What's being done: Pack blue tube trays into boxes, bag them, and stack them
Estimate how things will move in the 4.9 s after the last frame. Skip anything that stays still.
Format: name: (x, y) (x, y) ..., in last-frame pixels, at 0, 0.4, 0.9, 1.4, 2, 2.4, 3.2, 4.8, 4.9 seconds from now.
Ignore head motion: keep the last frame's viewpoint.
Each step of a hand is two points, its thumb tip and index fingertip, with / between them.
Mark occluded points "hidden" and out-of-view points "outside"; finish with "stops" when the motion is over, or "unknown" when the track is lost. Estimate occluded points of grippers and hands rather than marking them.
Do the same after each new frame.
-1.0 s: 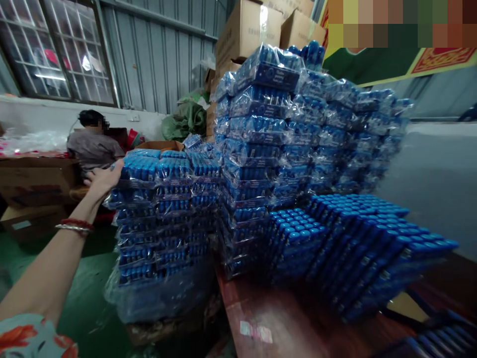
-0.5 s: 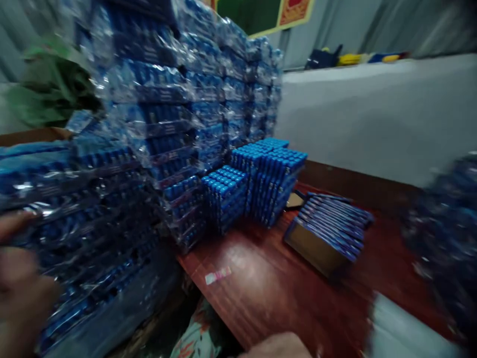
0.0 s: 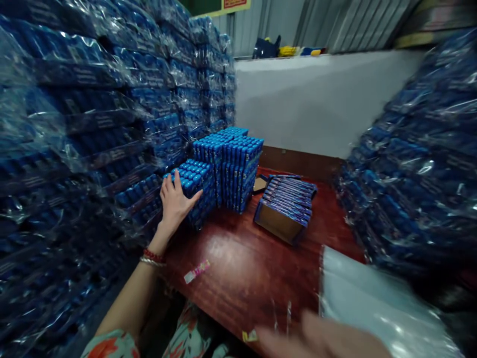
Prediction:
tray of blue tubes: (190, 175) (188, 176) (187, 177) (187, 177) (192, 194) (215, 222) (224, 271) (253, 277) (254, 275)
shallow blue cardboard box: (277, 223) (277, 220) (272, 235) (243, 272) (229, 277) (229, 277) (229, 277) (263, 283) (262, 282)
left hand: (200, 191)/(177, 170) (199, 192)/(176, 174) (200, 193)/(183, 179) (197, 193)/(180, 178) (203, 216)/(186, 197) (213, 252)/(206, 229) (204, 274)/(206, 237) (241, 268)/(239, 249) (243, 271)/(241, 255)
right hand: (283, 311)/(265, 292) (300, 228)/(297, 217) (295, 230)/(290, 222) (263, 250)/(262, 254) (247, 234)/(243, 227) (230, 212)/(232, 207) (256, 291)/(255, 285) unknown

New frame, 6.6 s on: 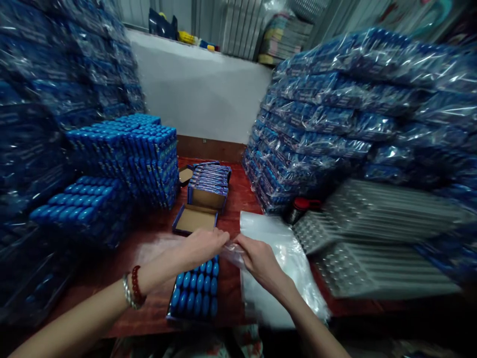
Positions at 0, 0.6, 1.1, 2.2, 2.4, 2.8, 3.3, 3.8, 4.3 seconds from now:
tray of blue tubes: (196, 288) (196, 288) (196, 288) (196, 288) (196, 288) (196, 288) (186, 310) (175, 260) (153, 259)
shallow blue cardboard box: (195, 293) (195, 293) (195, 293) (195, 293) (195, 293) (195, 293) (186, 317) (176, 270) (155, 282)
clear plastic bag: (237, 255) (209, 211) (201, 225) (187, 243) (186, 242) (185, 244) (188, 298) (180, 264) (170, 241)
left hand: (221, 244)/(221, 245) (170, 204)/(174, 203) (182, 247)/(183, 249) (160, 277)/(156, 285) (159, 292)/(163, 292) (157, 277)/(156, 285) outside (149, 307)/(154, 316) (141, 217)/(136, 224)
right hand: (237, 246)/(233, 251) (251, 220)/(243, 211) (219, 247)/(217, 242) (202, 265)/(205, 256) (206, 275)/(204, 264) (206, 262)/(203, 266) outside (207, 286)/(209, 297) (207, 205)/(209, 210)

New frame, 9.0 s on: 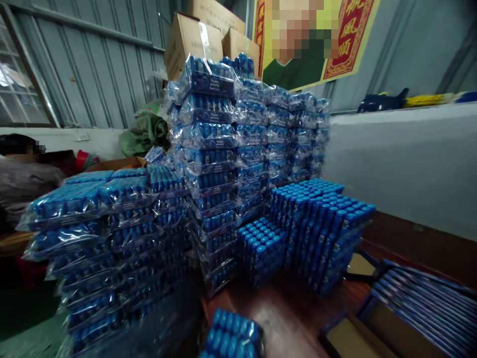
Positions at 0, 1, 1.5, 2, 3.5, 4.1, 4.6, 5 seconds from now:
tray of blue tubes: (259, 236) (259, 236) (259, 236) (259, 236) (282, 259) outside outside outside
shallow blue cardboard box: (349, 341) (349, 341) (349, 341) outside outside outside outside outside

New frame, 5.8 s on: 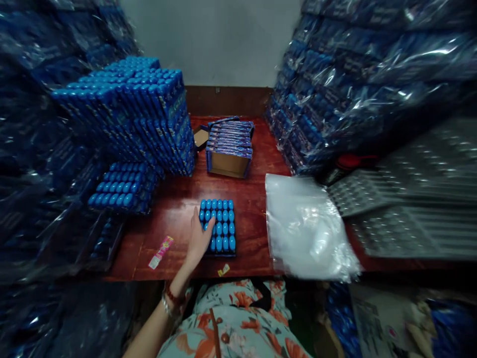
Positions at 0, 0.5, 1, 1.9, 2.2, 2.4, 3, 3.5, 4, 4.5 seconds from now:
tray of blue tubes: (217, 226) (224, 232) (227, 243) stops
shallow blue cardboard box: (217, 232) (224, 238) (226, 247) stops
clear plastic bag: hidden (307, 226) (298, 227) (260, 218) (246, 180) (224, 169) (225, 193) (212, 206) (219, 205) (215, 213)
left hand: (212, 217)/(197, 206) (220, 230)/(208, 212) (274, 242)/(284, 214) (237, 204)/(236, 210) (201, 153)/(206, 156) (174, 165)/(175, 169) (205, 215)/(208, 216) (193, 230)/(194, 235) unknown

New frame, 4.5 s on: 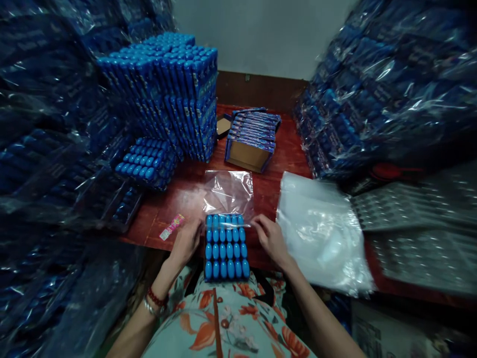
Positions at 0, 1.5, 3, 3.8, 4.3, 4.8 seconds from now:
tray of blue tubes: (226, 247) (229, 185) (220, 185) (223, 192) (224, 189) (227, 184)
shallow blue cardboard box: (226, 251) (228, 208) (221, 208) (227, 204) (230, 205) (232, 200)
clear plastic bag: (228, 199) (230, 184) (223, 182) (235, 194) (231, 199) (234, 192)
left hand: (201, 227)/(203, 232) (197, 158)/(203, 161) (179, 154)/(196, 161) (217, 231)/(228, 232) (207, 220)/(211, 225) (226, 197)/(212, 175)
right hand: (254, 223)/(250, 227) (268, 152)/(262, 158) (272, 219)/(259, 211) (257, 190)/(253, 190) (253, 195)/(252, 208) (267, 183)/(263, 178)

